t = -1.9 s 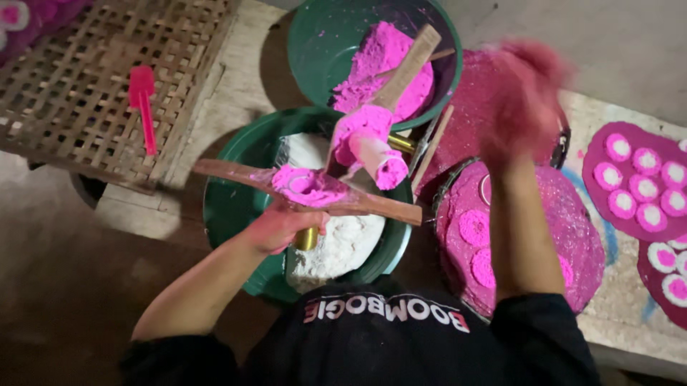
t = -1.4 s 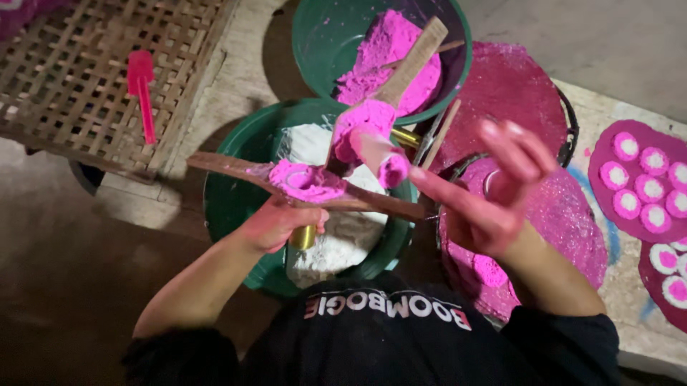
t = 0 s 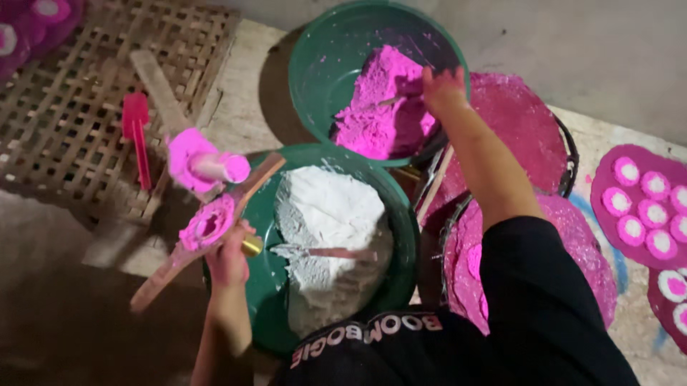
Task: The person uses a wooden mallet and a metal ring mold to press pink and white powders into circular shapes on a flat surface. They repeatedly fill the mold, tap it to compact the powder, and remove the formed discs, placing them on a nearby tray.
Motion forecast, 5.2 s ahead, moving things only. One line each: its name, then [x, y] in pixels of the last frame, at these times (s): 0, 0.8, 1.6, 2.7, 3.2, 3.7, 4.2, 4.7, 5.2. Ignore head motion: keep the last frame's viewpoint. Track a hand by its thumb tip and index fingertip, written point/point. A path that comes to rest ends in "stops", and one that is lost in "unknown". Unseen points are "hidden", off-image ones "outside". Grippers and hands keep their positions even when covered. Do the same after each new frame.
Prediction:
wooden press mold with brass cylinder: [213, 227] [215, 226] [235, 208] [311, 230] [315, 214] [314, 226] [296, 234] [252, 207] [255, 196]
wooden plunger with white piston: [195, 161] [202, 158] [232, 140] [353, 176] [374, 169] [370, 176] [341, 173] [277, 141] [269, 110]
wooden-handled spatula coated in pink dough: [399, 100] [399, 79] [428, 127] [420, 243] [429, 229] [422, 244] [479, 231] [446, 232] [338, 233]
left hand: [244, 224]/[238, 214] [246, 226]/[238, 213] [264, 200]/[235, 181] [331, 221]/[321, 181] [345, 223]/[340, 207] [337, 232]/[329, 192] [311, 222]/[306, 187] [289, 202]/[270, 176] [274, 172]/[220, 134]
right hand: [425, 88]/[425, 72] [402, 84]/[404, 84] [469, 159]/[446, 136] [386, 258]/[366, 234] [398, 254]/[365, 229] [391, 267]/[362, 234] [447, 257]/[422, 226] [416, 268]/[401, 235] [354, 256]/[335, 225]

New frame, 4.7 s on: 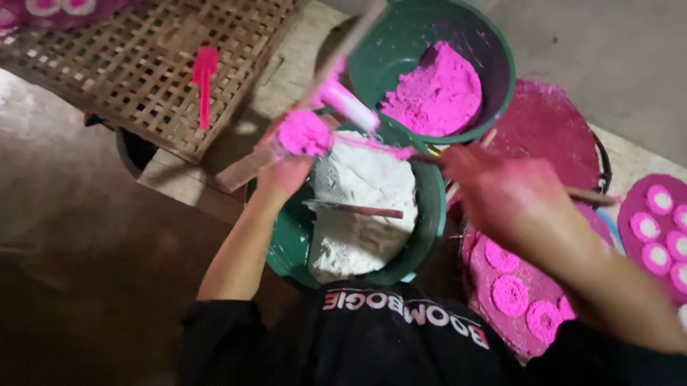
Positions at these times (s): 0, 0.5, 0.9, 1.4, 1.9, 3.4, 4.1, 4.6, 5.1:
wooden press mold with brass cylinder: [295, 142] [303, 126] [324, 124] [288, 128] [286, 134] [388, 223] [484, 252] [671, 322] [673, 283]
wooden plunger with white piston: [327, 84] [329, 48] [341, 43] [346, 68] [326, 40] [498, 266] [539, 300] outside outside
wooden-handled spatula coated in pink dough: [472, 169] [369, 172] [371, 163] [461, 114] [441, 111] hidden [423, 84] [423, 84] hidden
round tray with pink liner: [542, 273] [542, 273] [542, 273] [542, 273] [542, 273] [542, 273] [542, 273] [504, 241] [582, 258]
left hand: [329, 141]/[316, 117] [322, 108]/[285, 62] [331, 100]/[285, 60] [314, 150]/[316, 135] [313, 161]/[322, 147] [413, 247]/[419, 230] [492, 282]/[491, 276] [454, 190]/[458, 183] [511, 272]/[504, 244]
right hand: [442, 190]/[432, 159] [382, 190]/[370, 159] [381, 180]/[374, 150] [463, 144]/[455, 111] [466, 125]/[448, 91] [491, 266]/[501, 259] [544, 368]/[528, 320] outside/[651, 368] [660, 351]/[664, 316]

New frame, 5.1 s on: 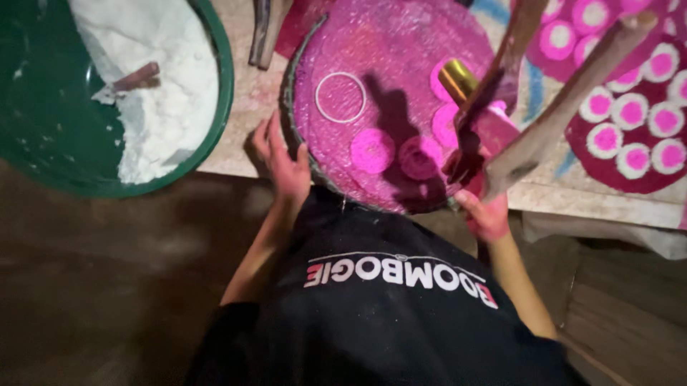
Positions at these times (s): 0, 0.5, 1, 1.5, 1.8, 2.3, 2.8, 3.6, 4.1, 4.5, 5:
wooden press mold with brass cylinder: [485, 107] [486, 132] [335, 180] [346, 130] [327, 114] [334, 104] [327, 109] [406, 71] [480, 122] [518, 145] [480, 146]
wooden plunger with white piston: [531, 145] [531, 176] [387, 164] [384, 96] [355, 93] [369, 87] [352, 91] [444, 75] [522, 148] [553, 180] [519, 165]
thin white ring mold: [340, 98] [348, 109] [330, 112] [301, 116] [301, 116] [301, 116] [301, 116] [325, 116] [335, 120] [395, 115] [392, 118]
round tray with pink liner: [395, 99] [373, 105] stops
left hand: [307, 143]/[279, 111] [332, 135]/[341, 69] [263, 72]/[341, 42] [259, 32]/[274, 10] [227, 23]/[254, 13] [256, 7]/[280, 16] [249, 3]/[269, 14] [326, 103]/[316, 46] [337, 150]/[331, 70] [389, 146]/[407, 60] [409, 115]/[418, 68]
right hand: [458, 197]/[475, 152] [445, 221]/[474, 175] [424, 192]/[384, 206] [430, 111]/[426, 126] [394, 114]/[404, 126] [397, 111]/[405, 119] [385, 112]/[401, 154] [456, 114]/[426, 128] [503, 201]/[468, 150] [533, 229]/[491, 173] [507, 209]/[468, 183]

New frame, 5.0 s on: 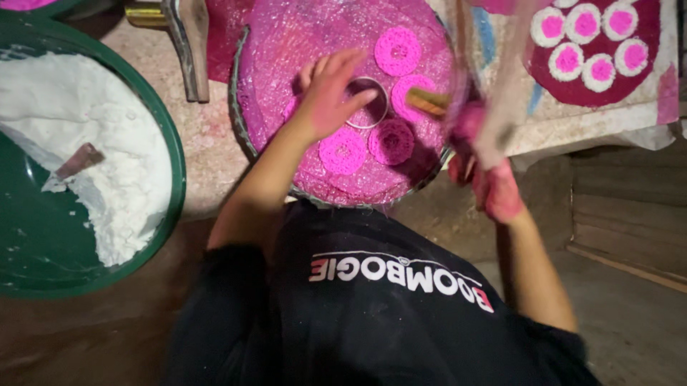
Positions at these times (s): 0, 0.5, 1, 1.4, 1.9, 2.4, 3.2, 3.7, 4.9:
wooden press mold with brass cylinder: [456, 105] [361, 93] [359, 89] [347, 78] [364, 59] [409, 51] [514, 106] [516, 114] [4, 373]
wooden plunger with white piston: [499, 113] [393, 65] [385, 68] [369, 64] [388, 46] [436, 43] [548, 112] [546, 119] outside
thin white ring mold: [363, 103] [357, 104] [357, 104] [357, 104] [357, 104] [357, 104] [351, 109] [347, 100] [204, 111]
left hand: [378, 95]/[374, 46] [260, 9]/[300, 16] [281, 17]/[302, 25] outside/[284, 13] outside [335, 74]/[333, 47] [342, 124]/[360, 97] [350, 134]/[328, 53] outside/[26, 339]
right hand: [499, 159]/[455, 145] [422, 82]/[434, 121] [407, 83]/[425, 102] [391, 83]/[398, 88] [414, 66]/[424, 78] [454, 73]/[437, 86] [531, 165]/[483, 155] [530, 171]/[485, 162] outside

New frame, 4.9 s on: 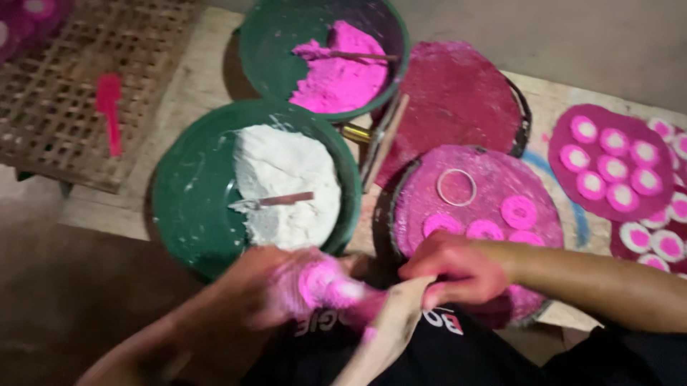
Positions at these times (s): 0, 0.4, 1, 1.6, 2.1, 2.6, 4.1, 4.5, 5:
wooden press mold with brass cylinder: [311, 284] [270, 204] [250, 190] [238, 179] [236, 184] [185, 168] [214, 157] [244, 178] [246, 182]
wooden plunger with white piston: [386, 327] [311, 149] [267, 126] [262, 117] [269, 122] [202, 99] [209, 90] [284, 124] [284, 122]
wooden-handled spatula coated in pink dough: [352, 55] [352, 55] [348, 73] [359, 127] [352, 155] [325, 178] [286, 176] [334, 151] [346, 154]
left hand: [312, 292]/[323, 271] [276, 221]/[296, 208] [269, 203]/[267, 194] [263, 194]/[263, 188] [259, 199]/[264, 188] [220, 174]/[218, 152] [232, 146]/[202, 122] [272, 181]/[262, 158] [263, 183]/[262, 161]
right hand: [428, 307]/[429, 291] [340, 98]/[327, 86] [359, 79]/[366, 76] [375, 151]/[365, 129] [369, 168]/[352, 149] [352, 185]/[325, 168] [300, 188]/[282, 166] [294, 180]/[278, 170] [291, 184]/[271, 168]

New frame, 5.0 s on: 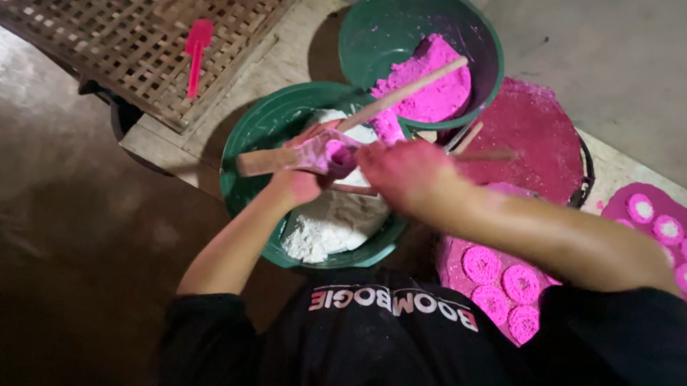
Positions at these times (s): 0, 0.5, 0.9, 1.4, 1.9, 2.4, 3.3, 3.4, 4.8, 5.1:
wooden press mold with brass cylinder: [324, 157] [302, 129] [255, 96] [362, 189] [416, 259] [521, 204] [654, 278] [643, 274] [535, 229] [534, 240]
wooden plunger with white piston: [381, 107] [308, 40] [270, 22] [516, 152] [489, 303] [581, 248] outside outside [563, 233] [564, 239]
wooden-handled spatula coated in pink dough: [435, 157] [376, 135] [423, 108] [453, 63] [453, 63] hidden hidden hidden hidden hidden
thin white ring mold: [511, 221] [511, 221] [511, 221] [511, 221] [511, 221] [511, 221] [511, 221] [515, 237] [521, 248] [521, 248]
round tray with pink liner: [515, 263] [515, 263] [515, 263] [515, 263] [515, 263] [515, 263] [552, 246] stops
left hand: [340, 162]/[346, 140] [322, 121]/[305, 88] [288, 104]/[276, 74] [395, 220]/[408, 185] [426, 283]/[448, 275] [497, 230]/[524, 213] [481, 255]/[466, 233] [499, 265]/[501, 240] [503, 171]/[516, 174] [498, 180]/[513, 182]
right hand: [383, 174]/[366, 152] [384, 153]/[376, 126] [438, 123]/[420, 96] [524, 140]/[542, 62] [471, 307]/[488, 291] [557, 319]/[538, 277] [635, 349]/[640, 316] [625, 342]/[626, 308] [589, 260]/[568, 279] [587, 262]/[568, 277]

